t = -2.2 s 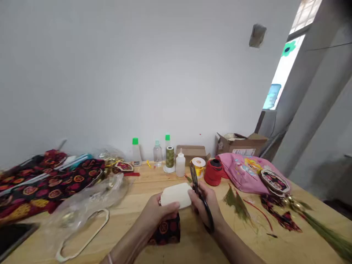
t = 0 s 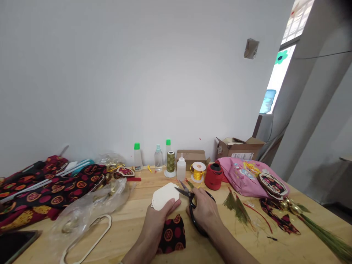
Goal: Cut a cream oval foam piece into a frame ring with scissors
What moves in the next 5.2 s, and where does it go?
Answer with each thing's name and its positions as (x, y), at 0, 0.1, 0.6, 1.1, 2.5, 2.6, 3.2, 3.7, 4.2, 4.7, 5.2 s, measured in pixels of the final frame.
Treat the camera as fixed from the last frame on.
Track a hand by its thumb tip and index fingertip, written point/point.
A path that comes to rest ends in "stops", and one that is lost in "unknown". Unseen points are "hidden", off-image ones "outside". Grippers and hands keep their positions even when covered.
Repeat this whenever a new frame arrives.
cream oval foam piece: (166, 196) (163, 196) (162, 195) (164, 196) (168, 197) (169, 196) (174, 189) (172, 193) (176, 189) (165, 189) (159, 193)
black-handled scissors: (194, 202) (193, 205) (192, 207) (192, 204) (198, 198) (200, 198) (198, 199) (196, 204) (199, 198) (198, 200) (191, 203)
left hand: (173, 199)/(169, 189) (172, 198)/(168, 189) (171, 199)/(167, 189) (172, 199)/(169, 190) (176, 199)/(173, 195) (177, 200)/(175, 194) (178, 198)/(179, 206) (184, 206)/(182, 206) (181, 209)/(185, 202) (173, 193)/(174, 196) (173, 198)/(171, 194)
right hand: (191, 207)/(190, 199) (190, 208)/(190, 199) (192, 207)/(190, 199) (192, 207)/(190, 199) (197, 194)/(194, 187) (195, 190)/(193, 184) (185, 200)/(185, 191) (184, 204)/(183, 194) (186, 198)/(187, 191) (189, 196)/(188, 184) (191, 203)/(187, 198)

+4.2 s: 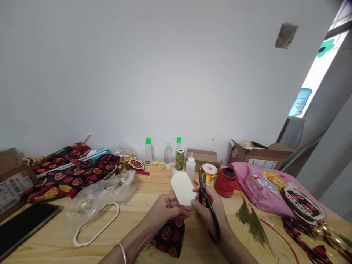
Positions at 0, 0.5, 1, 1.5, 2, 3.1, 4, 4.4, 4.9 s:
cream oval foam piece: (183, 188) (172, 187) (166, 190) (167, 193) (167, 193) (166, 192) (170, 196) stops
black-handled scissors: (207, 203) (206, 205) (198, 206) (198, 206) (197, 206) (195, 208) (200, 202) (198, 205) (198, 206)
left hand: (186, 211)/(191, 204) (179, 193)/(180, 195) (179, 198)/(177, 193) (180, 202)/(178, 197) (180, 204)/(179, 198) (178, 203)/(177, 197) (181, 208)/(181, 202) (180, 205)/(179, 202) (181, 208)/(181, 202)
right hand: (193, 201)/(195, 192) (197, 198)/(196, 186) (197, 206)/(193, 200) (196, 207)/(194, 202) (195, 207)/(195, 201) (194, 212)/(193, 207) (197, 206)/(198, 198) stops

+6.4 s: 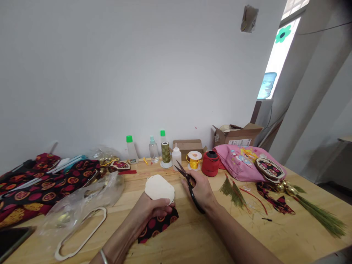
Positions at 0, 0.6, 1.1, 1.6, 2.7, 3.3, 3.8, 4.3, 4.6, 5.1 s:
cream oval foam piece: (159, 190) (168, 183) (167, 184) (159, 182) (155, 185) (157, 185) stops
black-handled scissors: (190, 186) (186, 192) (186, 192) (188, 191) (186, 197) (186, 196) (186, 195) (184, 201) (185, 199) (185, 197)
small black fabric piece with red and gold circles: (160, 224) (160, 219) (151, 229) stops
left hand: (171, 199)/(170, 195) (172, 198)/(168, 204) (171, 189)/(175, 185) (161, 186)/(163, 179) (159, 189)/(161, 184) (160, 191)/(162, 186) stops
right hand: (184, 180)/(183, 176) (177, 193)/(173, 183) (179, 193)/(172, 185) (187, 195)/(184, 186) (185, 196)/(183, 192) (186, 193)/(183, 192) (187, 190)/(183, 191) (187, 195)/(182, 195) (187, 194)/(182, 193) (186, 192)/(182, 192)

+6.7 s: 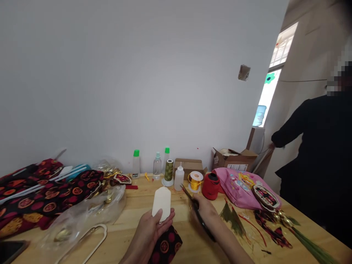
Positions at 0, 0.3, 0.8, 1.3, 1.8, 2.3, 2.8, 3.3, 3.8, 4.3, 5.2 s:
cream oval foam piece: (162, 204) (174, 203) (173, 208) (173, 210) (174, 209) (176, 208) (179, 204) (178, 206) (181, 204) (178, 211) (173, 208)
black-handled scissors: (197, 210) (198, 204) (194, 212) (193, 212) (194, 212) (195, 210) (199, 207) (200, 207) (203, 206) (197, 209) (188, 208)
small black fabric piece with red and gold circles: (166, 246) (166, 246) (166, 246) (166, 246) (166, 246) (166, 246) (166, 246) (166, 246) (156, 241) (162, 242) (161, 238)
left hand: (166, 210)/(168, 207) (176, 209)/(180, 204) (184, 212)/(182, 214) (181, 214)/(182, 211) (180, 218)/(183, 209) (179, 225)/(184, 209) (183, 219)/(186, 214) (178, 232)/(188, 211) (167, 203)/(171, 206) (182, 217)/(185, 206) (179, 211)/(181, 203)
right hand: (196, 206)/(191, 206) (187, 193)/(183, 192) (182, 204)/(180, 211) (182, 204)/(181, 211) (182, 203)/(181, 210) (184, 201)/(181, 203) (187, 196)/(184, 200) (186, 198)/(184, 199) (190, 195)/(189, 198) (185, 200)/(185, 205) (186, 210)/(185, 201)

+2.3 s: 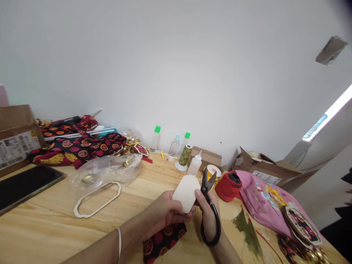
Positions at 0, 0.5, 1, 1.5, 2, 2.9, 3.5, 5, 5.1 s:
cream oval foam piece: (186, 194) (191, 191) (189, 192) (193, 192) (189, 198) (184, 193) (175, 182) (174, 185) (174, 186)
black-handled scissors: (208, 205) (214, 203) (214, 203) (218, 203) (210, 204) (197, 198) (195, 199) stops
small black fabric piece with red and gold circles: (164, 240) (164, 240) (164, 240) (161, 221) (170, 229) (172, 226) stops
left hand: (187, 212)/(195, 199) (193, 208)/(196, 204) (185, 218)/(199, 202) (178, 185)/(182, 190) (192, 206)/(196, 195) (190, 199)/(192, 190) (180, 189)/(181, 184) (181, 193)/(181, 189) (181, 194)/(181, 190)
right hand: (197, 190)/(193, 190) (202, 186)/(197, 189) (201, 188)/(197, 188) (206, 187)/(203, 189) (199, 190)/(197, 194) (195, 199)/(195, 189) (193, 201)/(192, 192) (196, 202)/(193, 194) (197, 202)/(194, 193)

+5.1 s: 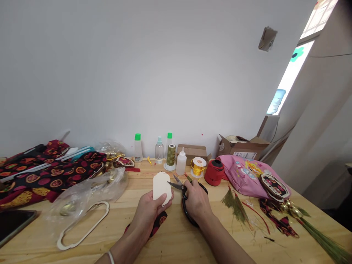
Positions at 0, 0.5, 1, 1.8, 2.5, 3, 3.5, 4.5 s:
cream oval foam piece: (162, 188) (165, 191) (167, 187) (175, 196) (168, 190) (173, 194) (170, 192) (157, 187)
black-handled scissors: (187, 195) (194, 191) (191, 191) (190, 193) (185, 199) (187, 193) (186, 193) (184, 193)
left hand: (170, 194)/(170, 191) (171, 196)/(172, 192) (174, 192)/(174, 187) (183, 202)/(182, 199) (175, 196)/(176, 193) (173, 203)/(177, 199) (174, 199)/(177, 194) (166, 188)/(164, 184)
right hand: (189, 196)/(185, 189) (193, 193)/(189, 186) (184, 182)/(182, 178) (186, 183)/(183, 183) (182, 192)/(179, 195) (181, 194)/(181, 195) unknown

